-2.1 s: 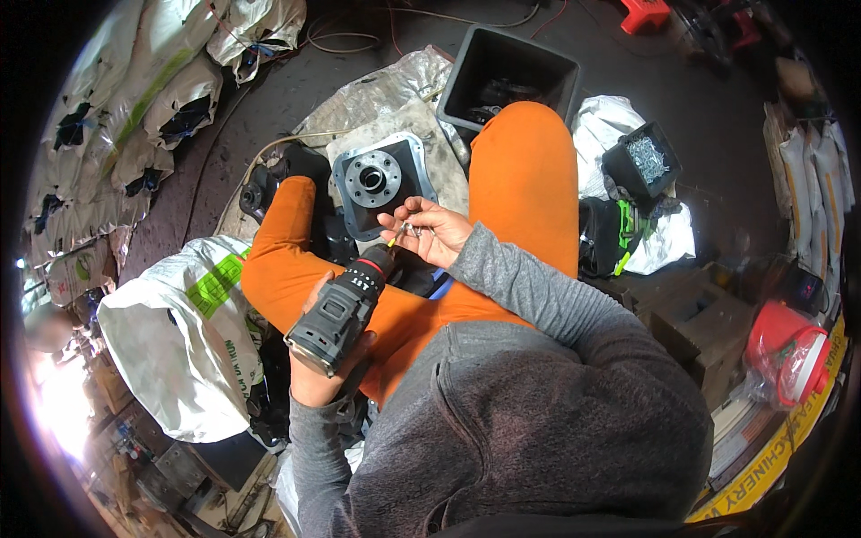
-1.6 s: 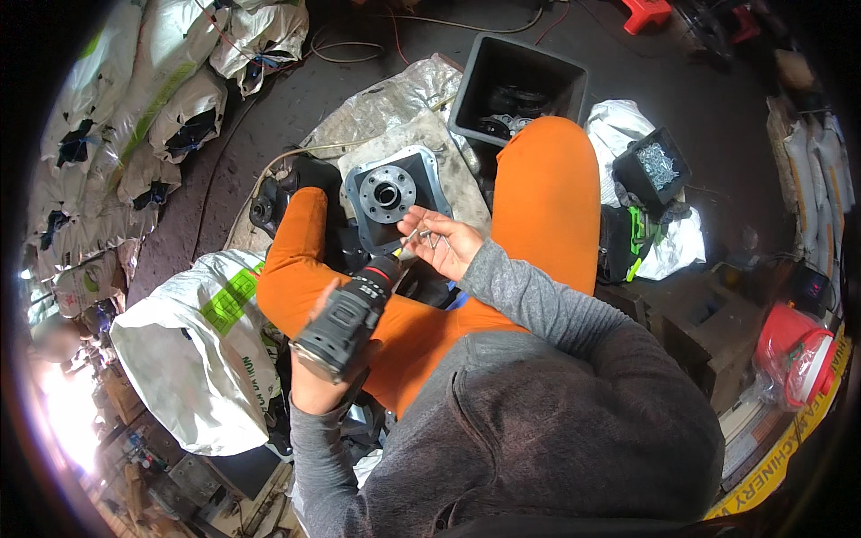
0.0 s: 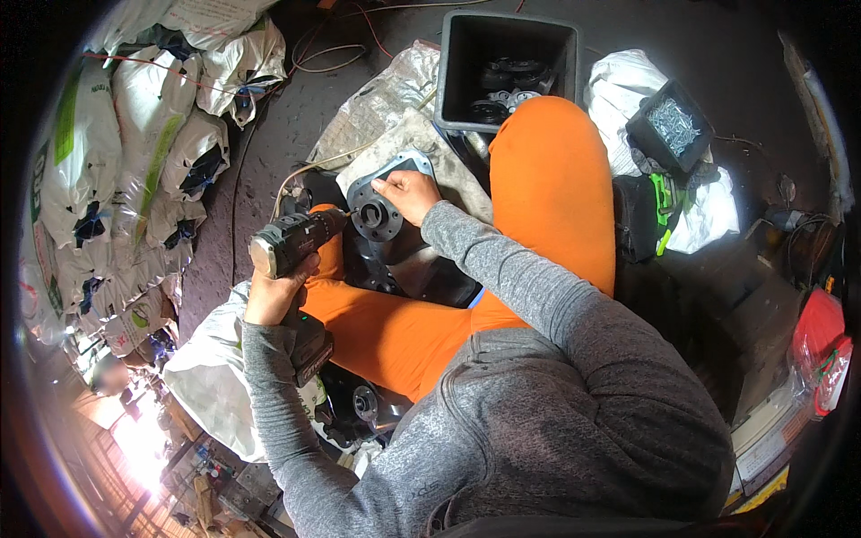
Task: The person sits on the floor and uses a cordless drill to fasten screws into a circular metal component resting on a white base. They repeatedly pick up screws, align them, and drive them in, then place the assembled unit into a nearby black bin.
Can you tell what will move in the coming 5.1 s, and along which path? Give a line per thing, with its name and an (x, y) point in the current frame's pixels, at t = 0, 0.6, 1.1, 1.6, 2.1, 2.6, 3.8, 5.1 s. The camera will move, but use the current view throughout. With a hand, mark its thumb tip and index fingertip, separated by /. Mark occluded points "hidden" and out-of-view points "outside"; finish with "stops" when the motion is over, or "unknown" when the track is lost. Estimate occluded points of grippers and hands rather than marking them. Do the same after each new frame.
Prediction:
cordless drill: (293, 242) (300, 236) (315, 236) (315, 241) (332, 211) (294, 317) (357, 351) (322, 298)
left hand: (315, 265)/(306, 251) (322, 266)/(312, 249) (329, 256)/(321, 242) (339, 258)/(328, 247) (343, 246)/(326, 219) (319, 339)/(300, 310) (381, 369)/(371, 351) (341, 319)/(330, 293)
right hand: (374, 189)/(387, 197) (386, 195)/(407, 200) (393, 199)/(412, 203) (388, 195)/(413, 197) (394, 189)/(416, 191) (397, 189)/(403, 179) (422, 245)/(405, 237) (395, 192)/(416, 206)

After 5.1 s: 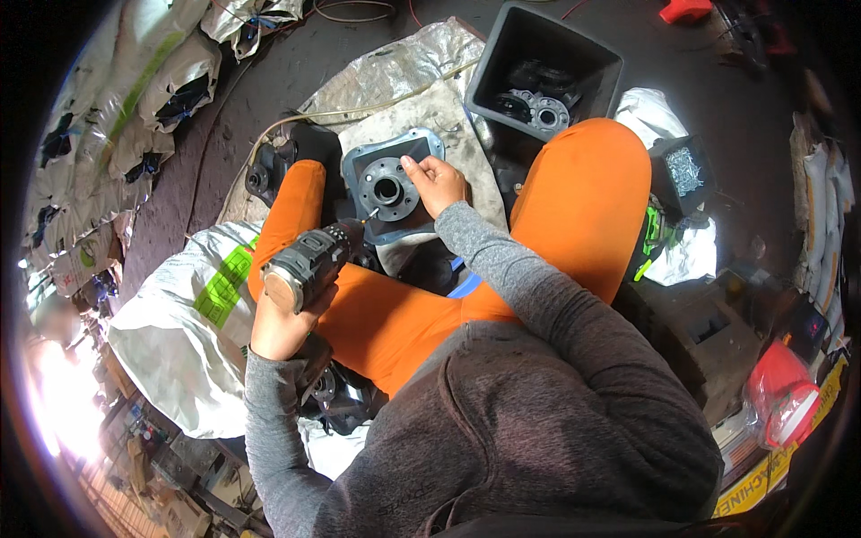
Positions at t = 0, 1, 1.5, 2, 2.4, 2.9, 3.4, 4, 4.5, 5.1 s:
cordless drill: (309, 265) (314, 271) (330, 298) (349, 298) (354, 303) (318, 259) (327, 256) (336, 254) (348, 295) (346, 294)
handful of silver screws: hidden hidden (445, 209) (435, 226) (431, 223) hidden hidden hidden (443, 209) (424, 225)
left hand: (328, 292)/(320, 261) (323, 287)/(322, 247) (363, 328)/(359, 308) (385, 343)/(377, 310) (383, 343)/(382, 299) (352, 293)/(347, 265) (355, 268)/(361, 240) (357, 275)/(360, 238) (387, 340)/(381, 308) (378, 341)/(367, 306)
right hand: (404, 163)/(419, 183) (400, 175)/(420, 191) (442, 192)/(432, 167) (432, 211)/(414, 184) (429, 200)/(414, 192) (414, 162)/(414, 174) (400, 178)/(410, 200) (399, 181)/(417, 202) (442, 203)/(424, 173) (425, 217)/(409, 188)

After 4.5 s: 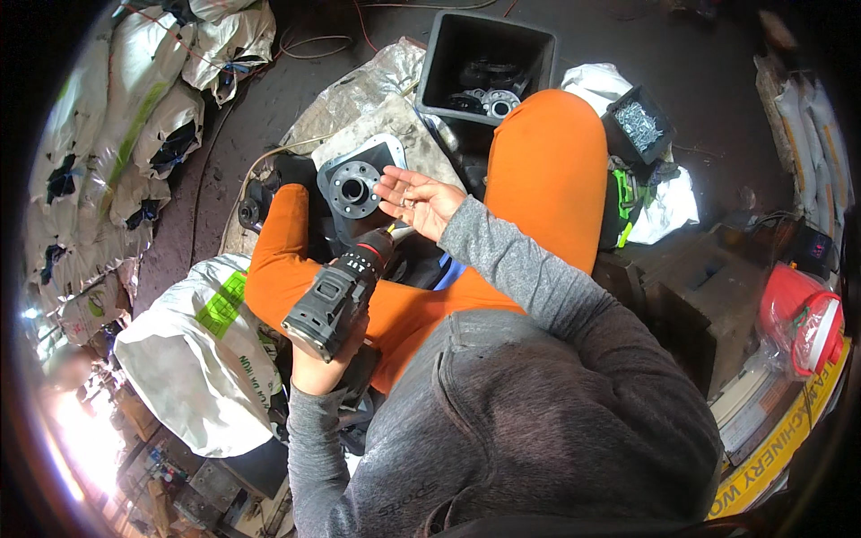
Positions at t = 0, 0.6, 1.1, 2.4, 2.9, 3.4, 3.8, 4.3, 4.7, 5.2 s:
cordless drill: (335, 299) (333, 302) (327, 300) (298, 218) (303, 223) (345, 275) (391, 335) (364, 330) stops
black housing with attached round flange: (361, 187) (361, 187) (361, 187) (362, 183) (361, 183) (367, 187) (229, 171) (287, 296) hidden hidden
black square housing: hidden hidden hidden hidden hidden hidden hidden (215, 321) (228, 315) (272, 269)
handful of silver screws: (408, 202) (391, 219) (388, 221) hidden hidden hidden hidden hidden hidden hidden
left hand: (361, 320)/(351, 287) (356, 325)/(341, 291) (345, 315)/(341, 277) (307, 233)/(311, 205) (311, 238)/(314, 200) (346, 310)/(335, 259) (332, 381)/(296, 347) (219, 349)/(199, 350) (194, 318)/(187, 319) (173, 365)/(149, 371)
right hand: (405, 195)/(385, 172) (390, 209)/(373, 187) (386, 207)/(372, 193) (366, 194)/(380, 196) (366, 199)/(381, 198) (372, 179)/(380, 183) (228, 176)/(258, 169) (280, 298)/(290, 279) (285, 317)/(289, 300) (469, 6)/(464, 5)

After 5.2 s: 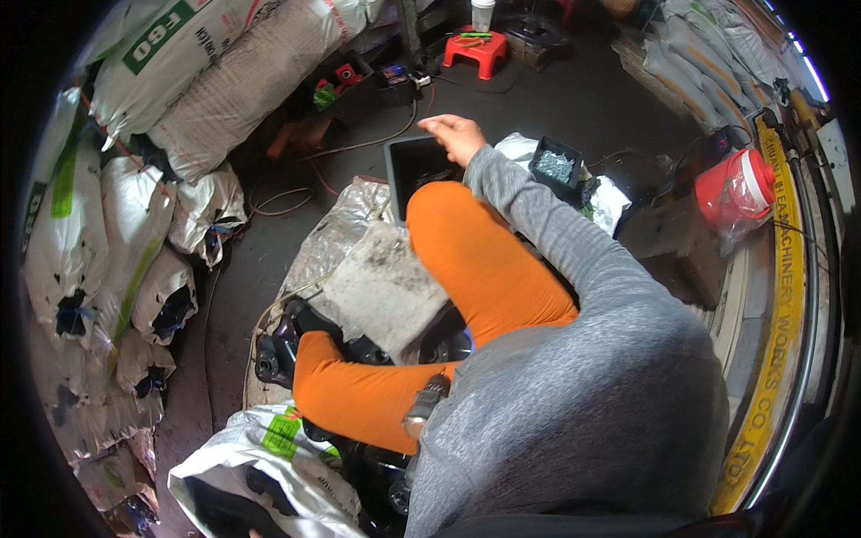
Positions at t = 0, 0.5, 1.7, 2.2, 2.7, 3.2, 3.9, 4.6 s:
black square housing: (309, 407) (386, 293) stops
left hand: (236, 509)/(208, 517) (411, 327)/(389, 285) (388, 418)/(375, 410) (429, 429)/(426, 428) (429, 428)/(426, 428) (431, 437)/(428, 437) (425, 444)/(422, 444) (403, 435)/(400, 434)
right hand: (417, 132)/(412, 133) (429, 202)/(425, 192) (399, 298)/(382, 286) (426, 256)/(419, 243) (561, 171)/(560, 164) (540, 178)/(539, 163) (541, 174)/(543, 165) (554, 157)/(550, 160)

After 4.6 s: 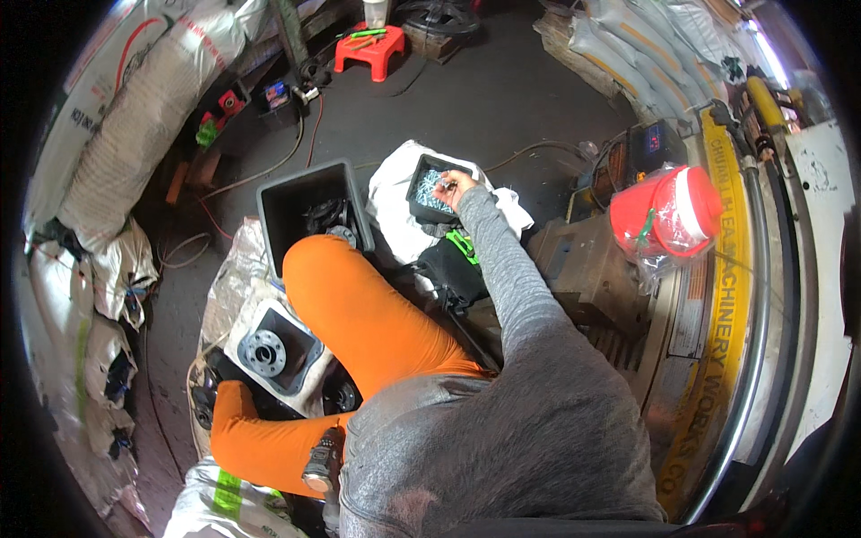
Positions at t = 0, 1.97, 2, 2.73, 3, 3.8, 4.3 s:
handful of silver screws: (448, 187) (308, 414) (308, 413) (295, 399) (299, 376) hidden hidden
left hand: (325, 478)/(324, 476) (306, 429)/(301, 430) (305, 430)/(301, 431) (294, 410)/(286, 407) (285, 401)/(275, 390) (255, 363)/(251, 362) (246, 363)/(247, 361)
right hand: (445, 172)/(441, 174) (288, 408)/(299, 418) (288, 407)/(299, 416) (281, 393)/(286, 394) (276, 367)/(283, 378) (270, 334)/(282, 339) (265, 339)/(276, 344)

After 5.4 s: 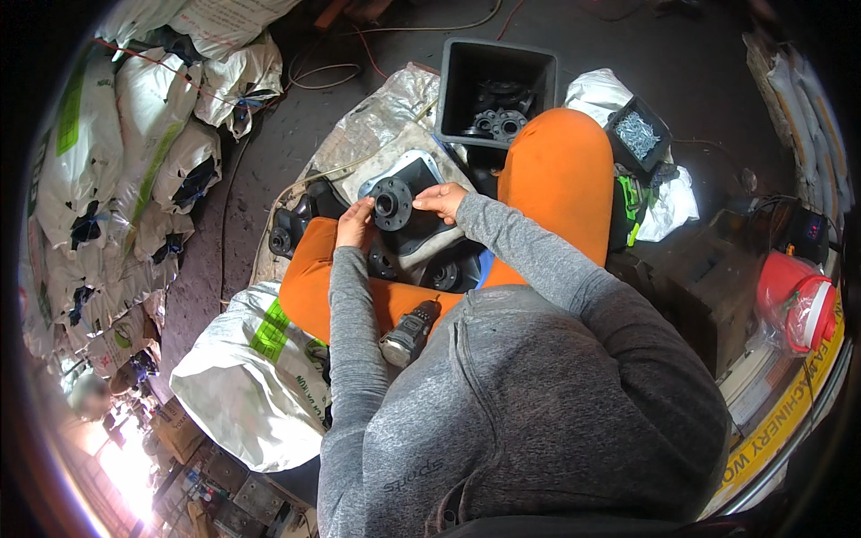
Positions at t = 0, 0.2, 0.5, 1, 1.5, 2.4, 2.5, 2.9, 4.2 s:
cordless drill: (409, 334) (409, 334) (409, 334) (409, 334) (409, 334) (375, 318) (332, 294) (336, 231) (350, 197)
left hand: (371, 200)/(373, 197) (371, 200)/(375, 198) (370, 200)/(377, 198) (374, 198)/(380, 197) (378, 199)/(382, 199) (390, 342)/(368, 319) (361, 324)/(332, 294) (353, 267)/(340, 251) (350, 249)/(342, 236)

